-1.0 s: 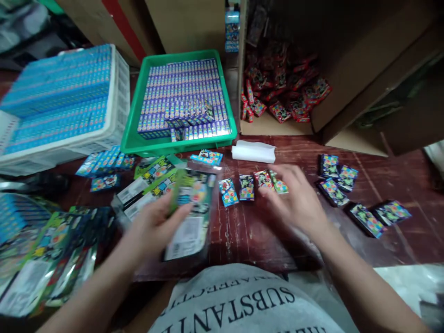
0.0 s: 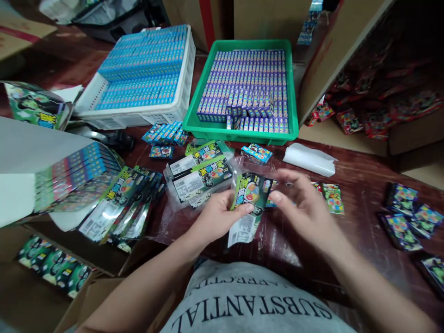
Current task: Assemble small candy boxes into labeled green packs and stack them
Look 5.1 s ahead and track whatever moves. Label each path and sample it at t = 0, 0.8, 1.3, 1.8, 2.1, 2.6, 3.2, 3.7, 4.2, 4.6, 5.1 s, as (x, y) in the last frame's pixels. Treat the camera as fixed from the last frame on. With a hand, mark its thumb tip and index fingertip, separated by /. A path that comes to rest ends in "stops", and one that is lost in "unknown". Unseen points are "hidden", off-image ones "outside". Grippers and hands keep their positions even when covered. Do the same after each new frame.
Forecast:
green labeled candy pack: (247, 205) (234, 209) (229, 209) (222, 224) (220, 223) (223, 217) (232, 220) (241, 217) (249, 211) (255, 214) (265, 210)
blue candy box: (271, 190) (271, 190) (271, 190) (270, 193) (260, 202) (262, 215) hidden hidden hidden hidden hidden
purple candy box: (291, 191) (291, 191) (291, 191) (286, 199) (276, 207) (276, 220) (270, 223) (269, 218) (275, 210) hidden hidden
red candy box: (316, 188) (316, 188) (316, 188) (316, 188) (316, 188) (316, 188) (316, 188) (316, 188) (298, 214) (290, 215) hidden
green candy box: (334, 199) (334, 199) (334, 199) (334, 199) (334, 199) (334, 199) (334, 199) (334, 199) (315, 218) (300, 215) (297, 208)
left hand: (256, 210)/(255, 202) (232, 201)/(231, 199) (223, 207)/(192, 187) (237, 239)/(243, 210) (236, 237)/(233, 201) (239, 234)/(240, 199) (247, 240)/(254, 205) (257, 237)/(262, 204) (263, 229)/(268, 197) (272, 234)/(276, 200) (283, 230)/(282, 194)
right hand: (271, 196)/(269, 185) (253, 209)/(248, 208) (259, 221)/(255, 226) (276, 208)/(272, 179) (264, 219)/(266, 191) (264, 234)/(265, 205) (279, 242)/(269, 209) (286, 240)/(284, 196) (307, 230)/(296, 204) (294, 233)/(282, 203) (303, 229)/(294, 192)

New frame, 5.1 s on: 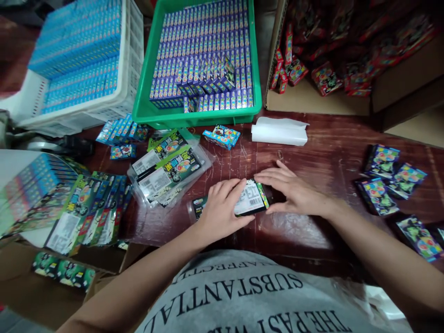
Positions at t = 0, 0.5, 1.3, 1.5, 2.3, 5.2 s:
green labeled candy pack: (231, 201) (238, 217) (234, 211) (233, 211) (248, 205) (179, 227)
folded white paper: (280, 131) (280, 131) (280, 131) (280, 131) (271, 148) (273, 147)
left hand: (251, 218)/(247, 181) (236, 196)/(235, 177) (232, 177)/(232, 179) (232, 178)/(232, 179) (250, 177)/(248, 179) (161, 221)/(176, 191)
right hand: (269, 215)/(257, 177) (252, 188)/(248, 180) (249, 183)/(249, 181) (249, 179)/(250, 183) (270, 147)/(271, 140) unknown

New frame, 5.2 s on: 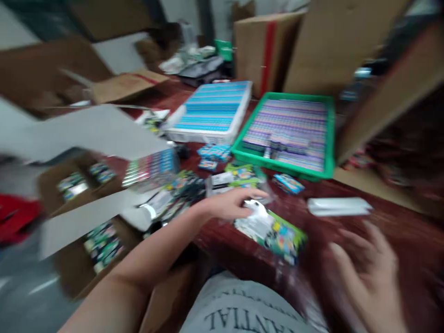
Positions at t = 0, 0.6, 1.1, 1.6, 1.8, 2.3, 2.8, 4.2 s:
green labeled candy pack: (272, 231) (294, 260) (294, 261) (298, 264) (295, 263) (291, 270) (187, 189) (174, 185)
green labeled candy pack: (242, 191) (242, 191) (242, 191) (242, 191) (242, 191) (242, 191) hidden (270, 236)
left hand: (258, 221)/(277, 204) (291, 234)/(290, 219) (293, 226)/(294, 226) (300, 233)/(298, 230) (300, 235)/(299, 233) (294, 236)/(294, 234) (172, 192)/(168, 176) (281, 239)/(281, 225)

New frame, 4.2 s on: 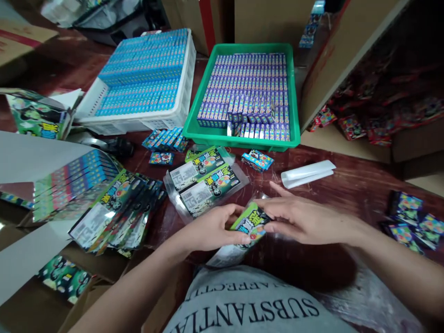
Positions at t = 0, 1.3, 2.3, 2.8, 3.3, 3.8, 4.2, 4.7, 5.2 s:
green labeled candy pack: (241, 233) (241, 206) (254, 225) (256, 227) (241, 225) (217, 230) (207, 206) (212, 196) (212, 186)
blue candy box: (259, 159) (259, 159) (259, 159) (259, 159) (259, 159) (259, 159) (250, 163) (259, 179) hidden
left hand: (251, 239)/(251, 218) (231, 192)/(216, 175) (243, 194)/(245, 190) (253, 199)/(252, 200) (242, 197)/(237, 198) (198, 208)/(202, 198) (173, 202)/(172, 198) (177, 188)/(175, 186) (179, 177)/(178, 175)
right hand: (268, 228)/(266, 231) (255, 220)/(251, 215) (265, 197)/(264, 196) (271, 196)/(267, 198) (257, 235)/(256, 228) (246, 239)/(244, 242) (247, 162)/(246, 142) (258, 176)/(262, 168) (246, 173)/(245, 158)

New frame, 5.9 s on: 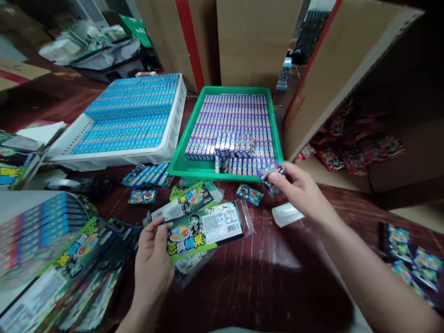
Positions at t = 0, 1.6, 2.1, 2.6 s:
green labeled candy pack: (205, 229) (272, 249) (280, 247) hidden
purple candy box: (271, 175) (310, 257) hidden hidden
left hand: (169, 224)/(164, 219) (249, 229)/(239, 221) (259, 223)/(245, 216) unknown
right hand: (266, 179)/(267, 174) (332, 289)/(324, 256) (332, 158)/(339, 148) (349, 290)/(354, 236)

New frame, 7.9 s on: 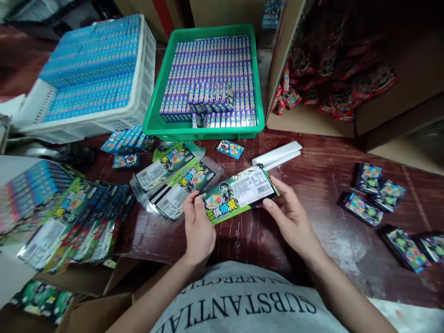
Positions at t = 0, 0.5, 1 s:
green labeled candy pack: (237, 195) (241, 191) (244, 232)
left hand: (201, 196)/(199, 193) (195, 207)/(198, 188) (235, 215)/(234, 191)
right hand: (267, 202)/(270, 178) (269, 192)/(273, 173) (258, 209)/(261, 191)

